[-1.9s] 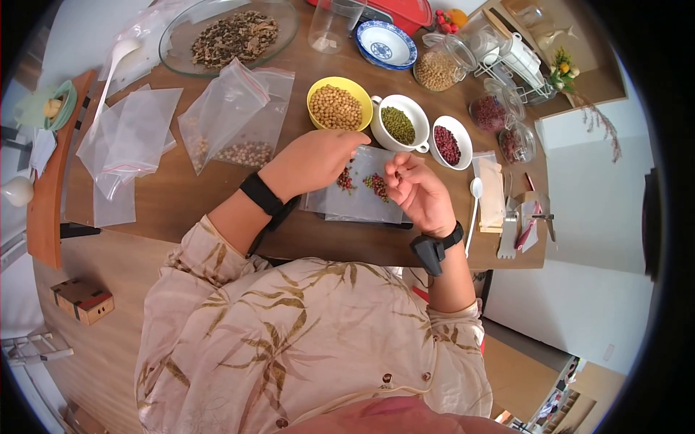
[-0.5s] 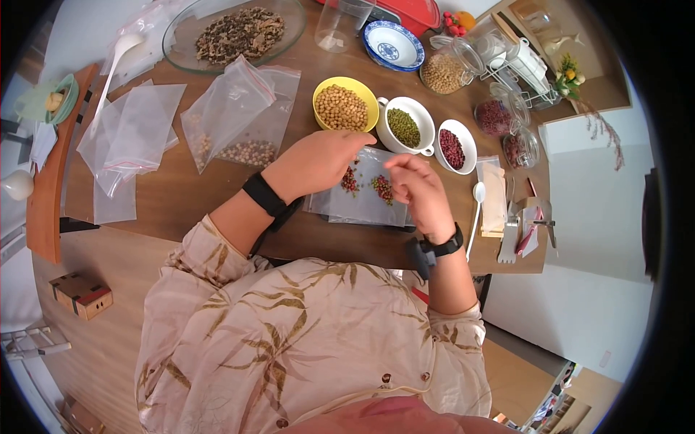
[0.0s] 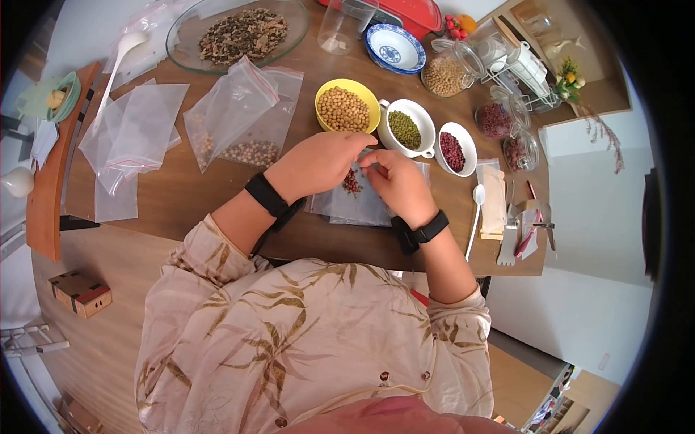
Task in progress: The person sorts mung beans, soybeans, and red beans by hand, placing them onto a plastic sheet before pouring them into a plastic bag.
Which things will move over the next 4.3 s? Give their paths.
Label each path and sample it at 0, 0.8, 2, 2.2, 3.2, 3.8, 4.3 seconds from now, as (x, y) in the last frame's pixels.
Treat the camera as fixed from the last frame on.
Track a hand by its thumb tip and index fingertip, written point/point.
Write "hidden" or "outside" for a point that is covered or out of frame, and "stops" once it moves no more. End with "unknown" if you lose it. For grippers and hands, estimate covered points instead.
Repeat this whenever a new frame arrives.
right hand: (371, 170)/(364, 165) (361, 187)/(363, 182) (360, 179)/(359, 168) (361, 189)/(365, 181) (473, 149)/(465, 138) (487, 153)/(485, 134) (370, 198)/(365, 189)

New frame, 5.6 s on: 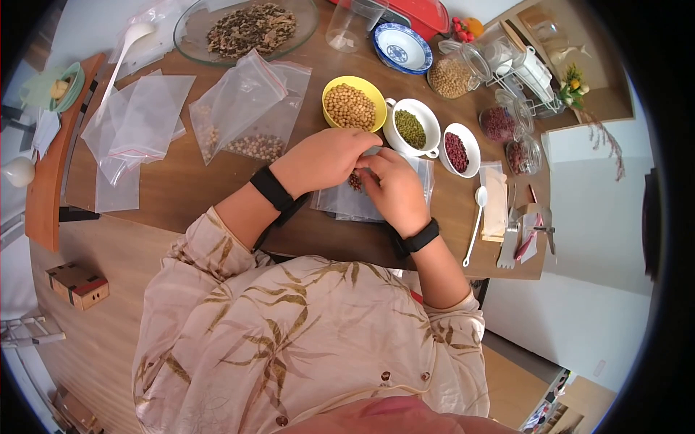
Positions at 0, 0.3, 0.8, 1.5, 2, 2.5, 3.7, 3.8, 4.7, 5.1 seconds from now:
right hand: (364, 174)/(361, 166) (362, 177)/(366, 168) (430, 149)/(428, 149) (395, 185)/(393, 172) (373, 191)/(373, 182) (375, 193)/(378, 189) (397, 178)/(387, 176) (378, 188)/(375, 185) (363, 192)/(361, 180) (380, 181)/(377, 178)

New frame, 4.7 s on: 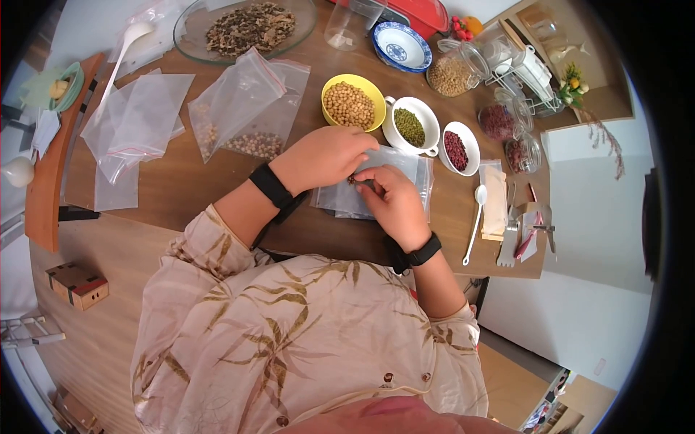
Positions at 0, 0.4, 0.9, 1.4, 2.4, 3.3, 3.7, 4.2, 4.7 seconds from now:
right hand: (362, 189)/(360, 178) (379, 179)/(376, 176) (411, 175)/(385, 165) (361, 188)/(359, 175) (397, 173)/(386, 169) (395, 170)/(387, 166) (355, 177)/(357, 169) (376, 184)/(370, 180) (391, 182)/(385, 176)

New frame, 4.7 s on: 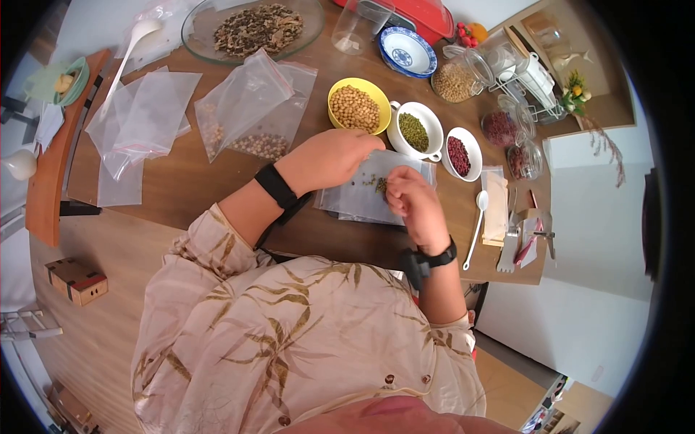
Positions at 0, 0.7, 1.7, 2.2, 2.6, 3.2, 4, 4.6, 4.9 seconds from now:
left hand: (358, 156)/(378, 148) (364, 157)/(378, 149) (369, 161)/(379, 153) stops
right hand: (395, 185)/(389, 180) (365, 184)/(366, 181) (400, 210)/(401, 202) (389, 199)/(393, 198) (402, 207)/(401, 200) (387, 203)/(390, 199) (446, 193)/(438, 192) (391, 197)/(394, 195) (429, 192)/(421, 189)

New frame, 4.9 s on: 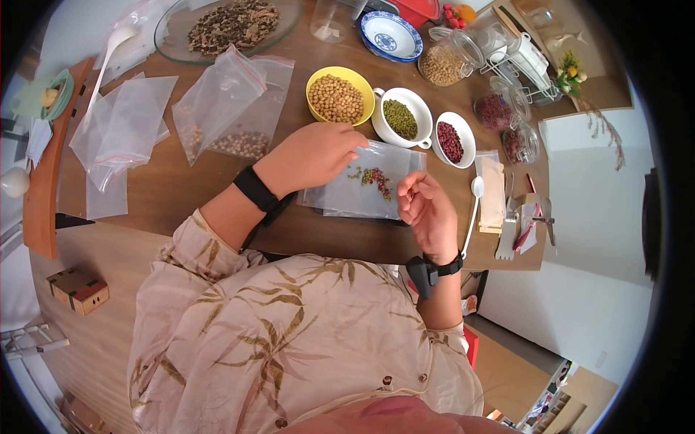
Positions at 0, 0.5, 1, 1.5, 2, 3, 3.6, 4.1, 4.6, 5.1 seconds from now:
small handful of red beans: (410, 194) hidden hidden hidden hidden hidden hidden hidden hidden (466, 151)
right hand: (418, 183)/(409, 179) (374, 188)/(378, 183) (378, 188)/(382, 183) (424, 184)/(416, 174) (375, 186)/(376, 176) (376, 177)/(378, 172) (382, 168)/(385, 165) (378, 173)/(381, 168) (433, 158)/(423, 165) (479, 142)/(466, 127)

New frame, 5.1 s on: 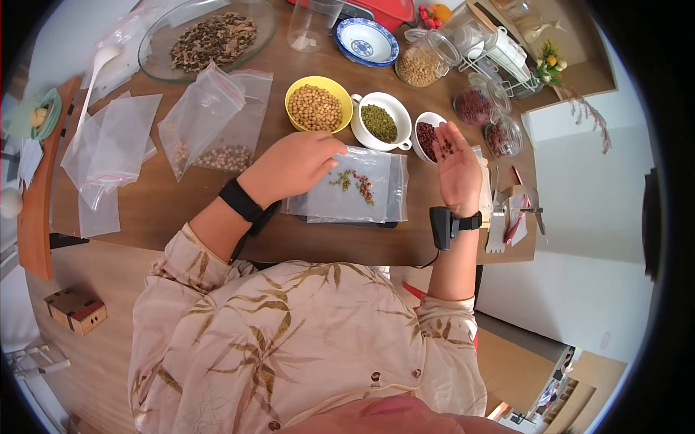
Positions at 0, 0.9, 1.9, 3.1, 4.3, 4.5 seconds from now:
right hand: (459, 139)/(445, 125) (360, 178)/(362, 175) (385, 169)/(381, 169) (405, 163)/(379, 156) (374, 181)/(371, 177) (358, 186)/(363, 182)

